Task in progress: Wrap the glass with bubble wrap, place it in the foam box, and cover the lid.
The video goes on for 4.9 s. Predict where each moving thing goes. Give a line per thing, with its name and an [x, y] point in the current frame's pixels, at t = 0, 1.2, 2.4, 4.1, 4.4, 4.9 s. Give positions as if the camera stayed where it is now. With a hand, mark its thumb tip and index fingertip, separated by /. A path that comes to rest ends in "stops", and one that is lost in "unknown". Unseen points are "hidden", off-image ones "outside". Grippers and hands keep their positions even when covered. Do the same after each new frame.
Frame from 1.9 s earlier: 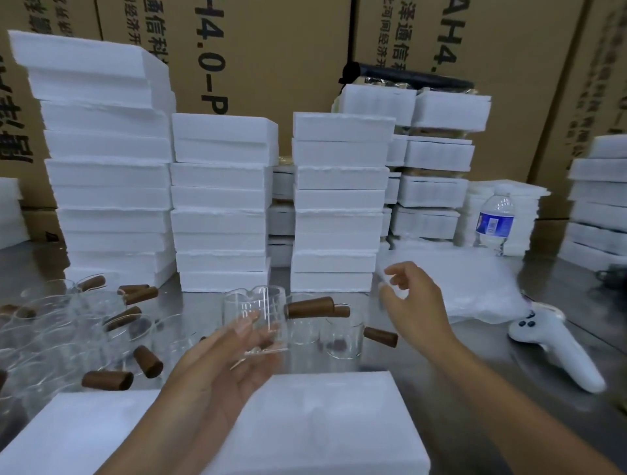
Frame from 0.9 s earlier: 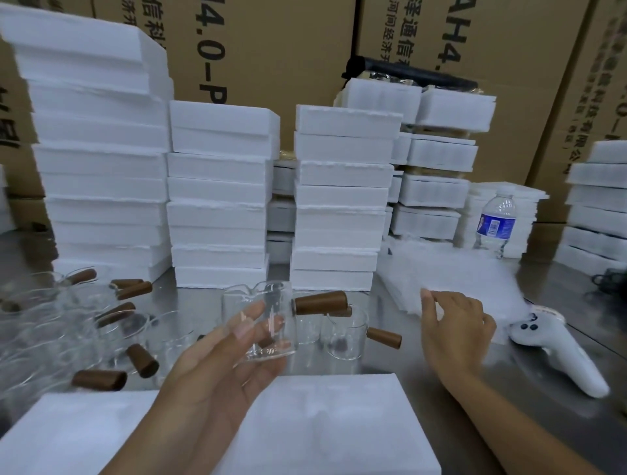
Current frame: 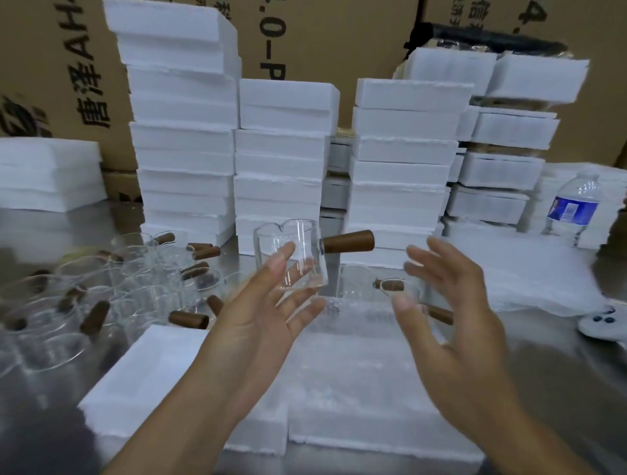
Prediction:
glass cup with wooden handle: [290, 255] [474, 239] [415, 265] [410, 260] [405, 265] [396, 281]
bubble wrap bag: [358, 338] [351, 331] [386, 292] [457, 298] [467, 308] [469, 336]
left hand: [295, 259]/[305, 241] [449, 356]/[432, 341] [345, 250]/[348, 257] [397, 264]/[381, 231] [432, 273]/[397, 254] [435, 276]/[360, 237]
right hand: [391, 303]/[420, 239] [481, 277]/[470, 269] [454, 288]/[442, 276] unknown

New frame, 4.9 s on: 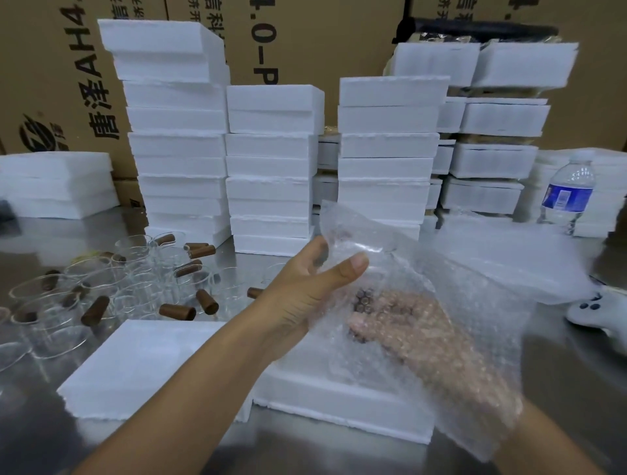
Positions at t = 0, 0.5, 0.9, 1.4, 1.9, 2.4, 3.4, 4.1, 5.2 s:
glass cup with wooden handle: [357, 268] [271, 247] [296, 265] [330, 288] [346, 305] [324, 317] [355, 317] [343, 319] [315, 316]
bubble wrap bag: [421, 318] [333, 222] [359, 227] [382, 257] [396, 260] [331, 284] [369, 296] [348, 315] [329, 312]
left hand: [376, 260]/[333, 229] [259, 231]/[289, 222] [314, 259]/[316, 242] [344, 303]/[327, 258] [379, 336]/[354, 281] [377, 348]/[378, 309] [383, 351]/[360, 269] [380, 346]/[355, 267] [338, 336]/[312, 323]

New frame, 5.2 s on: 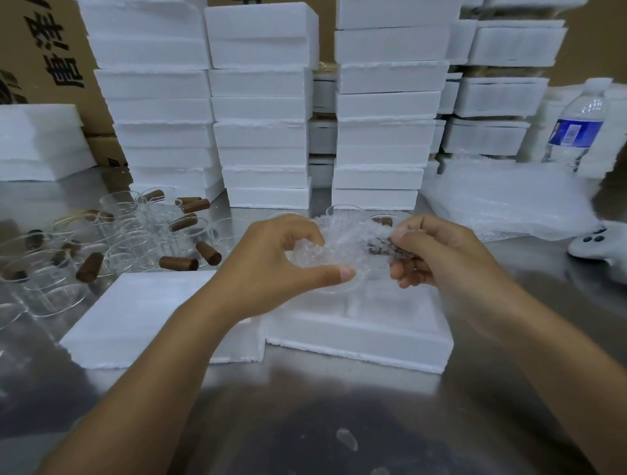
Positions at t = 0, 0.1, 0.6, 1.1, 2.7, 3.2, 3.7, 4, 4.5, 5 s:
glass cup with wooden handle: [328, 255] [325, 261] [327, 282] [327, 280] [327, 280] hidden hidden hidden hidden hidden
bubble wrap bag: [343, 251] [338, 258] [337, 279] [337, 281] [337, 281] hidden hidden hidden hidden hidden
white foam box lid: [162, 319] [162, 319] [162, 319] [162, 319] [345, 143] [382, 240] [367, 262] [365, 272] [370, 275] [362, 278]
left hand: [357, 271]/[326, 261] [350, 278]/[319, 264] [351, 313]/[318, 285] [304, 290]/[295, 241] unknown
right hand: [387, 231]/[390, 243] [381, 240]/[386, 253] [375, 267]/[385, 276] [416, 241]/[417, 243] [464, 183]/[429, 204] [435, 217]/[417, 228] [424, 229]/[408, 237] [421, 244]/[422, 262] [415, 248]/[396, 268] [441, 254]/[409, 290]

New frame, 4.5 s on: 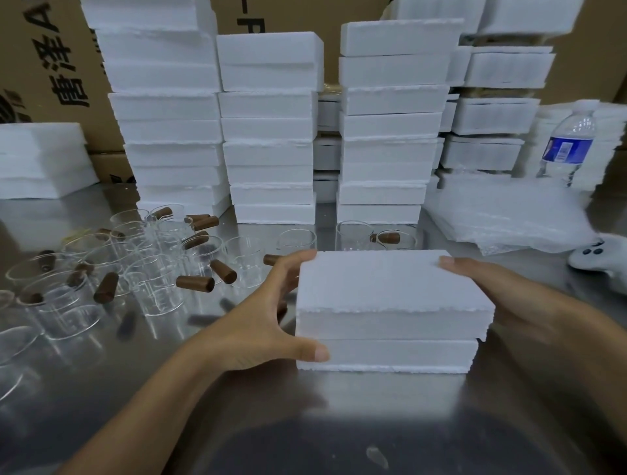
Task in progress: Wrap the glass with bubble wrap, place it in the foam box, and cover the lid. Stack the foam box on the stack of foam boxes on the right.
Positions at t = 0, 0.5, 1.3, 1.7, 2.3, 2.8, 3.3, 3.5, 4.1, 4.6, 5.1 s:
white foam box base: [388, 348] [384, 348] [403, 271] [453, 178] [430, 223] [400, 235] [389, 236] stops
white foam box lid: [394, 294] [388, 297] [401, 230] [460, 146] [432, 196] [402, 204] [391, 209] stops
left hand: [334, 357]/[321, 251] [324, 348]/[318, 254] [351, 324]/[271, 191] [352, 311]/[338, 270] [343, 306]/[347, 287] [346, 309]/[350, 294] [344, 308]/[351, 293] [343, 308]/[350, 293] [343, 316]/[350, 303] unknown
right hand: [429, 264]/[410, 284] [461, 273]/[425, 306] [479, 224]/[441, 220] [497, 153]/[501, 156] [468, 194]/[463, 190] [432, 202]/[422, 215] [419, 201]/[420, 217] [421, 204]/[425, 220] [390, 173]/[417, 145] unknown

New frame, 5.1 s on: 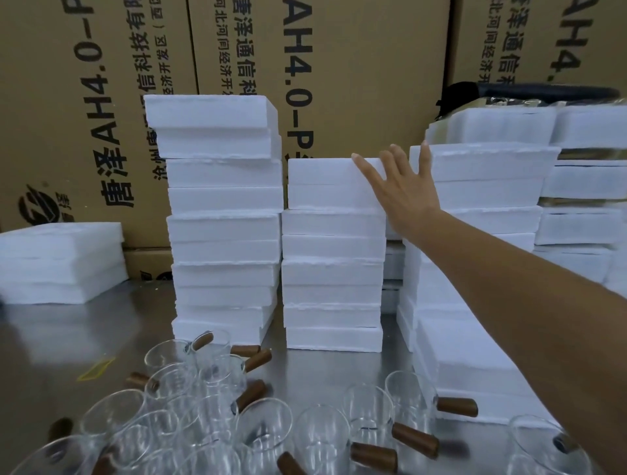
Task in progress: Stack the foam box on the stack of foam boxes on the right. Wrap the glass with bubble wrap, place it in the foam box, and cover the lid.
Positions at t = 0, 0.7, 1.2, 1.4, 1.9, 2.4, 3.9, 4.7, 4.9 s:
white foam box lid: hidden hidden hidden [454, 286] outside outside outside outside outside
white foam box base: hidden hidden hidden [450, 356] outside outside stops

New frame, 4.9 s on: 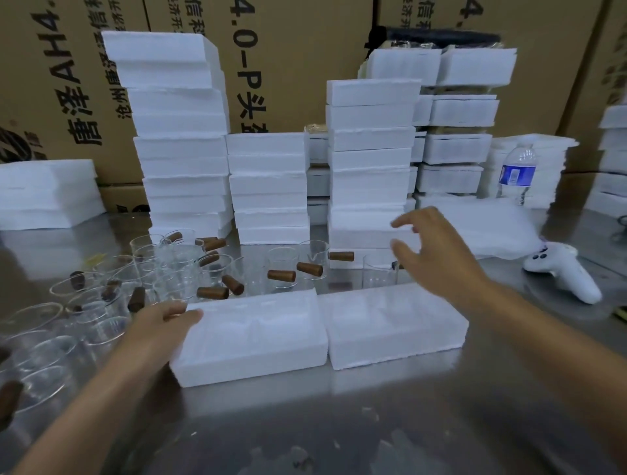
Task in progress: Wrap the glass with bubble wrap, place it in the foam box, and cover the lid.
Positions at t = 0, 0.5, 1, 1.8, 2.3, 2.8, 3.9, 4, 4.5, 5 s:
glass cup with wooden handle: [379, 271] [378, 272] [377, 262] [311, 240] [318, 243] [296, 226] [333, 234] [340, 242] [352, 251] [382, 223]
bubble wrap bag: [480, 227] [480, 227] [480, 227] [480, 227] [476, 227] [455, 188] [360, 283] [360, 283] [360, 283] [328, 273]
left hand: [199, 307]/[193, 303] [193, 274]/[185, 257] [298, 252]/[301, 238] [311, 228]/[325, 230] [333, 229]/[333, 229] [301, 211]/[310, 212] [346, 231]/[343, 218] [352, 240]/[347, 224] [369, 246]/[354, 225] [370, 284]/[368, 263]
right hand: [391, 239]/[390, 222] [415, 258]/[403, 246] [406, 251]/[401, 258] [450, 206]/[440, 202] [461, 239]/[465, 230] [434, 174]/[435, 180] [412, 226]/[393, 207] [386, 242]/[371, 234] [377, 261]/[369, 259] [405, 240]/[402, 235]

